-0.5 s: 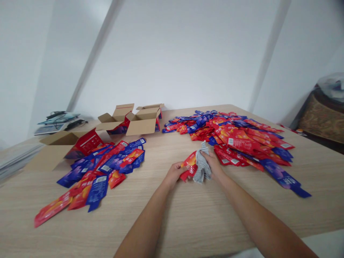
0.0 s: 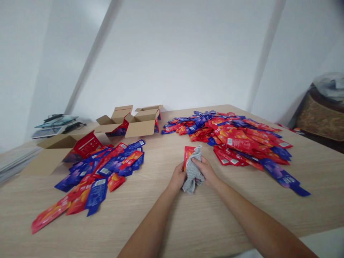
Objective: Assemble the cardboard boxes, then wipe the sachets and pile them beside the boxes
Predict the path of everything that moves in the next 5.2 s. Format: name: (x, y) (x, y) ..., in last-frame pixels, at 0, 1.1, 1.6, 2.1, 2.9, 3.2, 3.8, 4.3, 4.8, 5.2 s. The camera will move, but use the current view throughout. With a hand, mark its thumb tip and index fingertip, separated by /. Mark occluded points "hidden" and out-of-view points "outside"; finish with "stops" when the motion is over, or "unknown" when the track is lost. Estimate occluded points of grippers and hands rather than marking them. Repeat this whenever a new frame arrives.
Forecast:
grey cloth: (193, 172) (189, 185) (199, 167) (198, 167) (198, 167) (197, 166) stops
red sachet: (188, 158) (176, 158) (172, 156) (164, 160) (131, 160) (142, 156) stops
red sachet: hidden hidden hidden hidden hidden hidden (197, 136) (195, 136) (193, 143) (185, 164)
left hand: (195, 171)/(194, 166) (178, 158)/(179, 159) (173, 157)/(176, 163) (176, 162)/(176, 157) (144, 157)/(138, 154) (155, 156)/(151, 156) (198, 144)/(194, 139) (196, 148)/(194, 142) (193, 156)/(195, 149) (177, 158)/(175, 160)
right hand: (192, 158)/(191, 157) (183, 171)/(181, 168) (200, 153)/(198, 155) (200, 154)/(198, 155) (200, 154)/(201, 153) (203, 152)/(203, 151) (207, 152)/(205, 147) (204, 152)/(204, 148) (205, 151)/(205, 148) (203, 152)/(202, 149)

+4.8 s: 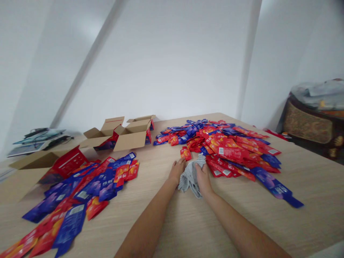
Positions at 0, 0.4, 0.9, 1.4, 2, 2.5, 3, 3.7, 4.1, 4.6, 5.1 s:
grey cloth: (190, 177) (190, 178) (180, 189) (190, 177) (190, 186) (197, 177) (173, 197) (179, 196) (180, 199) (181, 203) (181, 200)
red sachet: (185, 154) (177, 179) (187, 198) (179, 174) (187, 202) (186, 186) (178, 179) (168, 172) (165, 174) (163, 173) (118, 172)
left hand: (186, 168)/(188, 161) (168, 173)/(167, 174) (182, 184)/(183, 178) (177, 180)/(175, 170) (190, 191)/(194, 186) (188, 182)/(188, 180) (174, 172)/(175, 168) (168, 171)/(169, 170) (160, 170)/(163, 171) (156, 169)/(158, 170) (135, 164)/(139, 163)
right hand: (197, 163)/(197, 159) (195, 164)/(194, 161) (182, 180)/(175, 175) (193, 165)/(189, 163) (187, 167)/(187, 167) (200, 160)/(199, 163) (171, 185)/(170, 169) (173, 185)/(170, 179) (173, 185)/(171, 181) (174, 182)/(178, 191) (177, 179)/(178, 177)

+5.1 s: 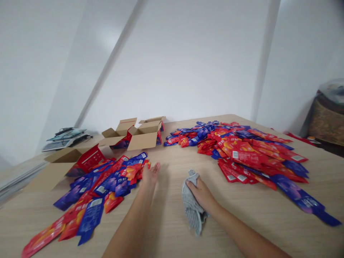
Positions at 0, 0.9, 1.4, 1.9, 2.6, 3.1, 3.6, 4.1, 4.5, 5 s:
grey cloth: (192, 203) (201, 163) (202, 161) (215, 162) (181, 177) (202, 167) (200, 166) (204, 170) (195, 171) (184, 184)
blue sachet: hidden (168, 139) (173, 145) (179, 154) (195, 174) (185, 176) (196, 188) (201, 189) (188, 185) (171, 171)
red sachet: hidden hidden (187, 139) (190, 144) (197, 158) stops
red sachet: hidden (183, 141) (188, 150) (193, 153) (209, 165) stops
left hand: (146, 164)/(150, 163) (177, 137)/(173, 134) (191, 143)/(185, 140) unknown
right hand: (188, 181)/(189, 179) (192, 184)/(189, 173) (195, 177)/(191, 172) (208, 178)/(205, 171) (191, 191)/(180, 176) (204, 169)/(198, 165) (198, 171)/(197, 167) (201, 166)/(200, 171) (194, 175)/(191, 165) (192, 188)/(185, 185)

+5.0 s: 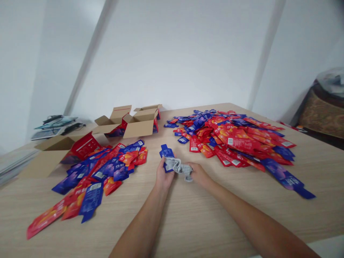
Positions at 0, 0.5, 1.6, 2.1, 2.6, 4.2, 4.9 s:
grey cloth: (180, 168) (191, 161) (199, 156) (203, 155) (177, 169) hidden (184, 170)
blue sachet: (168, 158) (187, 168) (120, 174) stops
red sachet: (195, 145) (195, 145) (195, 145) (188, 147) hidden (181, 172) (173, 167)
left hand: (165, 157)/(170, 153) (189, 166)/(191, 173) (184, 151)/(183, 150) (186, 151)/(185, 152) unknown
right hand: (188, 172)/(181, 170) (187, 162)/(185, 158) (200, 150)/(198, 150) (206, 149)/(205, 145) (182, 177)/(174, 161) unknown

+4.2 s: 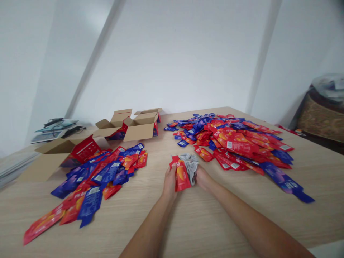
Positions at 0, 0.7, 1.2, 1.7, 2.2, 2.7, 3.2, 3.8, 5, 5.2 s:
grey cloth: hidden (184, 173) (194, 161) (193, 161) (191, 160) (185, 167) (179, 174) (184, 172) (193, 164) (193, 157)
red sachet: (181, 174) (173, 169) (130, 160) (130, 160) (130, 160) (130, 160) (130, 160) (130, 160) hidden hidden
red sachet: (204, 153) (204, 153) (206, 154) (178, 161) (173, 170) (184, 175) (168, 161) (177, 161) (127, 171) (127, 171)
left hand: (177, 163)/(181, 163) (171, 161)/(175, 163) (144, 158)/(146, 158) (170, 162)/(175, 163) (169, 162)/(177, 162) (181, 165)/(187, 166) (170, 162)/(171, 160) (177, 165)/(180, 165) (145, 158)/(152, 156) (176, 157)/(174, 154)

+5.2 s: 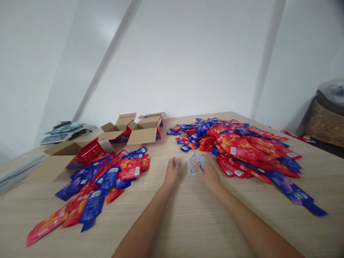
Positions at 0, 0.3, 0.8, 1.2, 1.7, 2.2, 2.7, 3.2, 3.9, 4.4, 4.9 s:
grey cloth: (196, 163) (201, 163) (200, 165) (183, 174) (206, 162) (182, 179) (191, 171) (194, 165) (202, 164) (200, 170) (199, 167)
blue sachet: (185, 148) (186, 147) (188, 157) (186, 163) (183, 171) (196, 172) (187, 183) (182, 168) (190, 177) (115, 177) (115, 177)
left hand: (179, 162)/(177, 159) (189, 152)/(186, 148) (187, 162)/(185, 163) (184, 173)/(185, 171) (178, 168)/(181, 167) (187, 184)/(187, 173) (189, 183)/(192, 177) (182, 173)/(182, 166) (189, 184)/(191, 180) (172, 163)/(172, 163) (195, 148)/(195, 149)
right hand: (196, 163)/(201, 156) (203, 164)/(203, 158) (203, 169)/(200, 163) (189, 181)/(181, 168) (208, 164)/(204, 157) (188, 182)/(180, 171) (196, 174)/(190, 165) (194, 167)/(191, 159) (202, 163)/(200, 158) (200, 162)/(198, 159) (203, 163)/(204, 157)

